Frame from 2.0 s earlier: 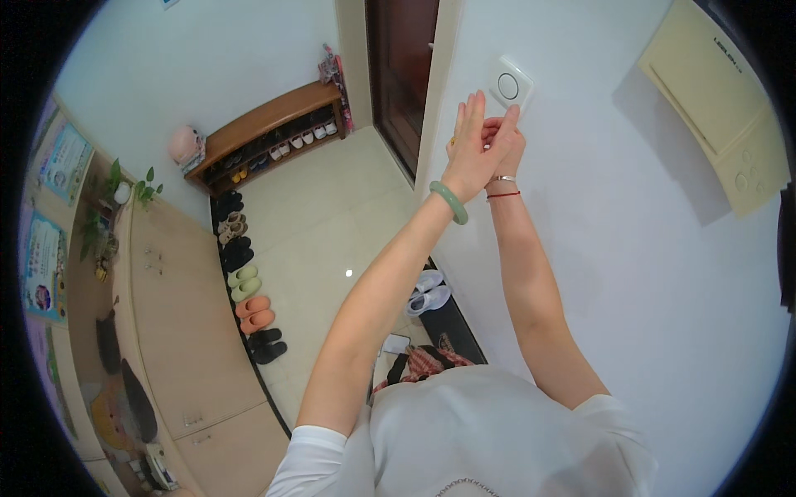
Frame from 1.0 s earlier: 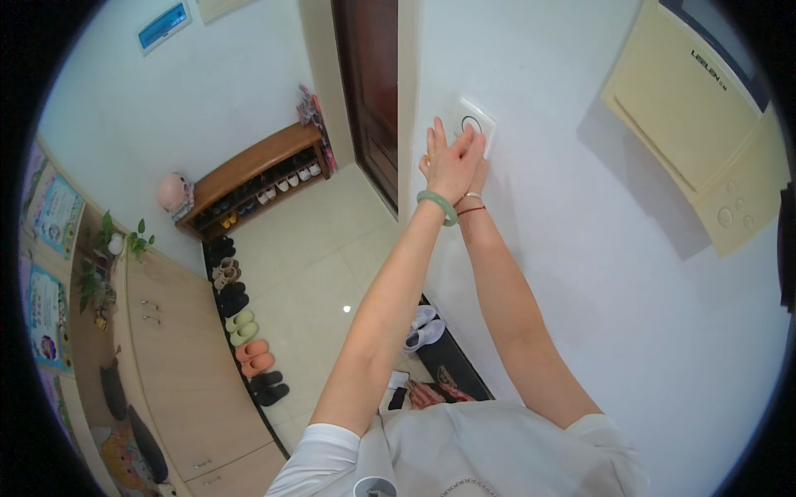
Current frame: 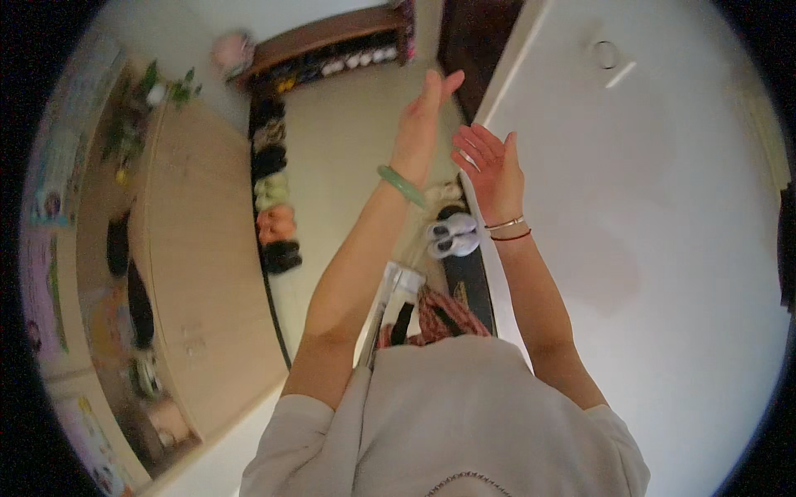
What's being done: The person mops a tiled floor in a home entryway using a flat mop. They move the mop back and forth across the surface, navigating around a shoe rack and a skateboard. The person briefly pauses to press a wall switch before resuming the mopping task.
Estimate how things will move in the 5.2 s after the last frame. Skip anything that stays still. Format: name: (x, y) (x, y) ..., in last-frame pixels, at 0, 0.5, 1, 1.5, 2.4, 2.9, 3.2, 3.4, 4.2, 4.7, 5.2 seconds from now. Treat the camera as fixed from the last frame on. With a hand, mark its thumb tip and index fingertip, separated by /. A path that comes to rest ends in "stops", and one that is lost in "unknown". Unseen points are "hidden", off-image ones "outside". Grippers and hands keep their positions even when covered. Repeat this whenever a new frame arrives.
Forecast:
white flat mop with metal pole: (377, 318) (377, 318) (328, 419) (305, 447) outside outside outside outside outside outside outside
left hand: (433, 75)/(460, 79) (306, 290)/(330, 278) (322, 382)/(319, 366) (350, 449)/(344, 452) outside outside outside outside outside outside outside
right hand: (517, 134)/(473, 129) (374, 304)/(365, 297) (357, 371)/(360, 365) (356, 383)/(365, 374) (352, 496)/(356, 493) outside outside (330, 474)/(331, 474) outside outside (345, 472)/(346, 471)

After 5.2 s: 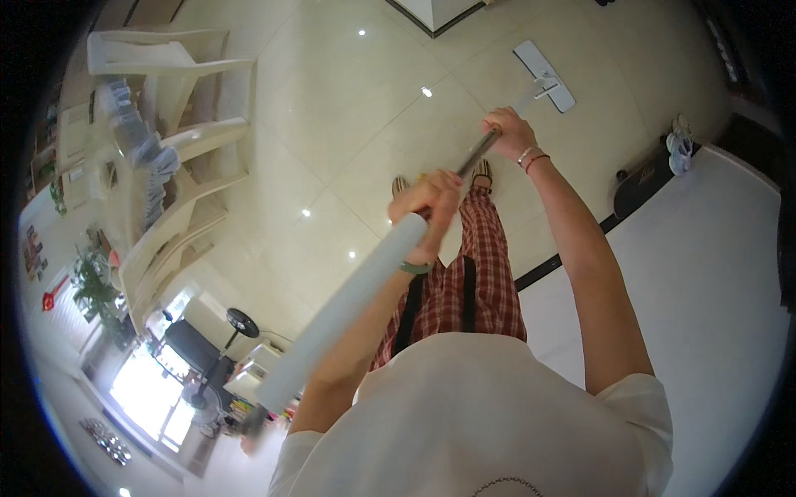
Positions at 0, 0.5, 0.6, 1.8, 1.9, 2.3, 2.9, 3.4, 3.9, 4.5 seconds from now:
white flat mop with metal pole: (481, 148) (344, 247) (322, 260) (542, 229) (514, 242) (356, 282) (415, 287) (560, 267) (531, 307) (401, 340)
left hand: (445, 196)/(437, 217) (279, 337)/(277, 348) (263, 350)/(261, 361) (526, 286)/(516, 296) (487, 302)/(478, 314) (299, 367)/(291, 374) (350, 372)/(346, 372) (545, 317)/(534, 324) (516, 365)/(503, 370) (366, 419)/(348, 421)
right hand: (483, 131)/(485, 133) (355, 218)/(360, 225) (336, 231)/(341, 237) (537, 203)/(539, 204) (511, 214)/(513, 214) (361, 249)/(363, 249) (419, 258)/(419, 256) (552, 239)/(552, 238) (522, 271)/(527, 272) (395, 289)/(401, 295)

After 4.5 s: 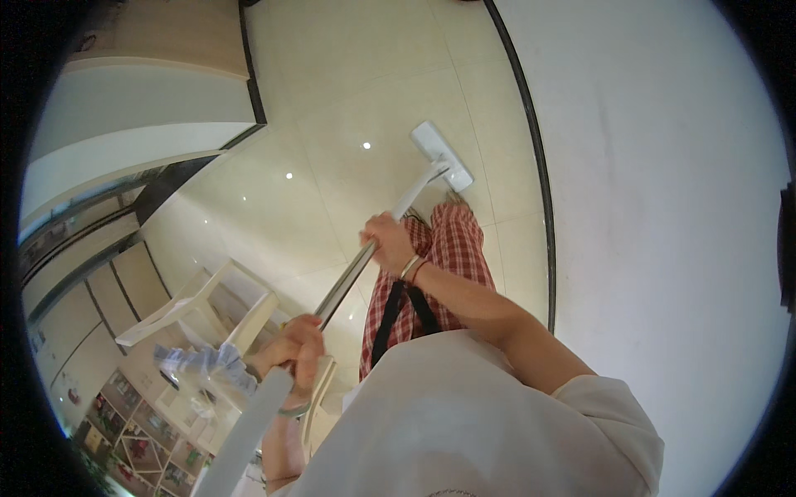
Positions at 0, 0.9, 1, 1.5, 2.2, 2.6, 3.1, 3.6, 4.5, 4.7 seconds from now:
white flat mop with metal pole: (359, 261) (475, 138) (474, 131) (474, 120) (485, 252) (459, 294) (372, 309) (474, 347) (323, 302) (286, 319)
left hand: (313, 344)/(306, 362) (498, 210)/(476, 216) (490, 189)/(472, 199) (473, 152)/(462, 175) (476, 304)/(467, 316) (434, 354)/(425, 362) (365, 418)/(352, 421) (471, 434)/(458, 438) (291, 392)/(286, 404) (258, 405)/(262, 417)
right hand: (364, 243)/(369, 240) (448, 122)/(449, 124) (449, 115)/(450, 116) (451, 112)/(458, 117) (479, 227)/(481, 230) (456, 266)/(456, 268) (358, 277)/(362, 280) (456, 305)/(465, 308) (334, 265)/(338, 266) (302, 290)/(304, 292)

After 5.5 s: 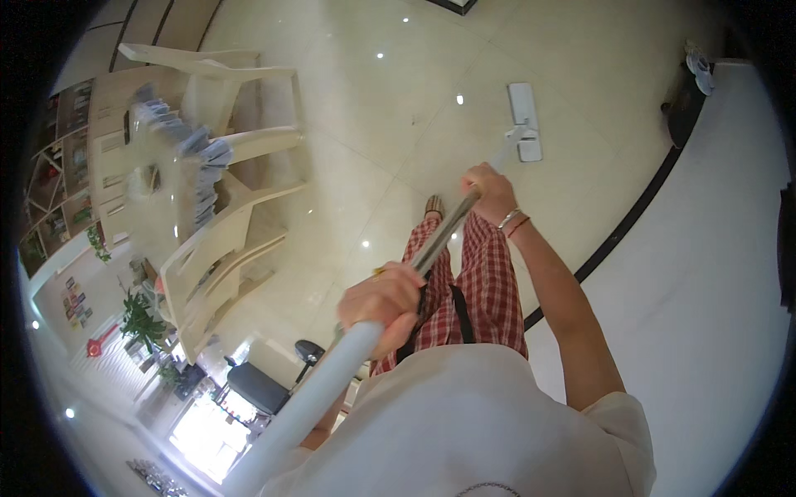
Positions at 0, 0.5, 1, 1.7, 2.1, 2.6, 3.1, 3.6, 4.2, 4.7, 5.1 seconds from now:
white flat mop with metal pole: (458, 215) (540, 149) (348, 240) (374, 188) (436, 96) (345, 191) (357, 100) (308, 139) (290, 131) (295, 16) outside
left hand: (421, 313)/(398, 321) (518, 201)/(512, 210) (284, 335)/(284, 349) (320, 302)/(312, 313) (395, 153)/(389, 178) (286, 290)/(288, 319) (299, 151)/(282, 170) (237, 213)/(238, 227) (238, 206)/(221, 221) (268, 28)/(245, 41) outside
right hand: (469, 189)/(469, 189) (540, 136)/(543, 136) (368, 222)/(367, 222) (394, 176)/(396, 176) (446, 102)/(447, 101) (371, 190)/(371, 189) (394, 101)/(394, 98) (348, 139)/(343, 135) (328, 133)/(327, 130) (320, 23)/(324, 20) outside

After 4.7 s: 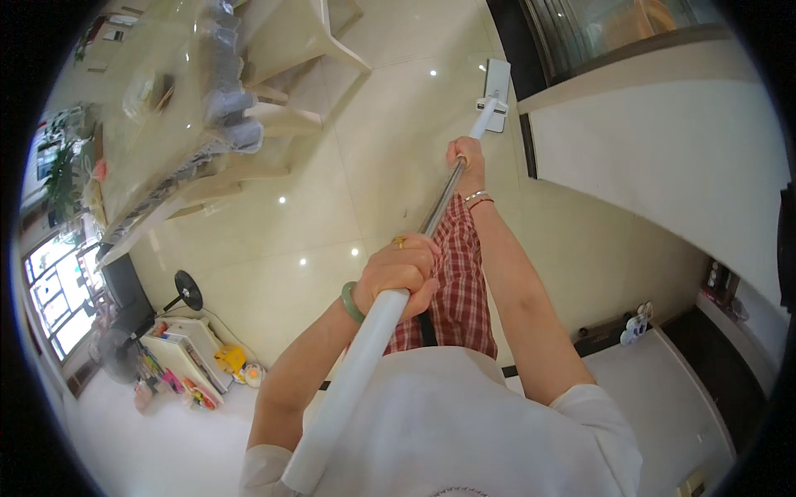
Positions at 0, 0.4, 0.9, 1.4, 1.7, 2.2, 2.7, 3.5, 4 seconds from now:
white flat mop with metal pole: (453, 180) (491, 92) (514, 72) (490, 12) outside (446, 49) (366, 236) (402, 67) (393, 96)
left hand: (438, 279)/(414, 289) (486, 129)/(473, 143) (515, 87)/(503, 111) (482, 6)/(467, 16) outside (412, 75)/(407, 88) (308, 345)/(310, 361) (354, 110)/(354, 131) (343, 159)/(341, 179)
right hand: (451, 150)/(458, 158) (481, 93)/(484, 94) (491, 78)/(497, 79) (477, 31)/(483, 31) (474, 6)/(478, 6) (444, 63)/(446, 61) (378, 221)/(379, 221) (401, 72)/(403, 70) (393, 101)/(396, 98)

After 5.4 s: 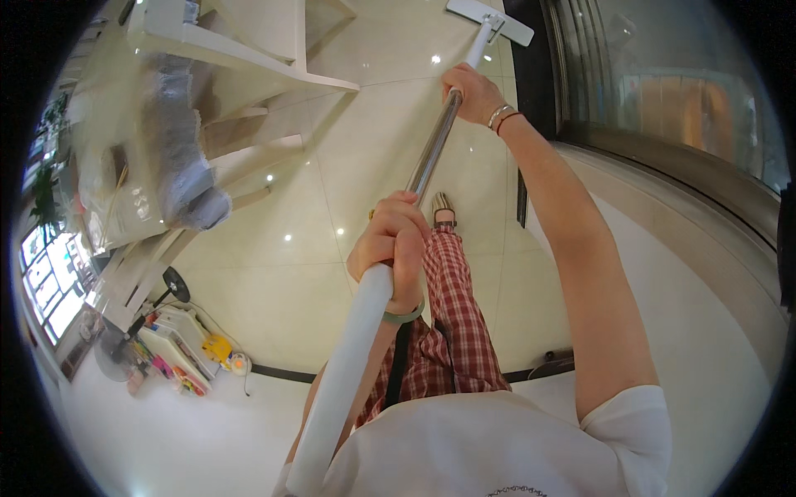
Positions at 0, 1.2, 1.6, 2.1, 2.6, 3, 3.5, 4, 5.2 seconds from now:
white flat mop with metal pole: (446, 117) (322, 388) (334, 320) (342, 126) (336, 301) (300, 387) (256, 302) (230, 228) (307, 389)
left hand: (403, 230)/(402, 257) (304, 470)/(303, 476) (309, 434)/(306, 442) (294, 238)/(290, 261) (304, 409)/(307, 422) (289, 469)/(288, 476) (263, 416)/(253, 430) (224, 330)/(223, 348) (297, 496)/(299, 486)
right hand: (448, 99)/(450, 96) (328, 343)/(332, 342) (346, 267)/(346, 268) (364, 94)/(364, 93) (353, 255)/(353, 256) (308, 334)/(318, 336) (268, 239)/(276, 241) (246, 181)/(251, 179) (328, 330)/(326, 330)

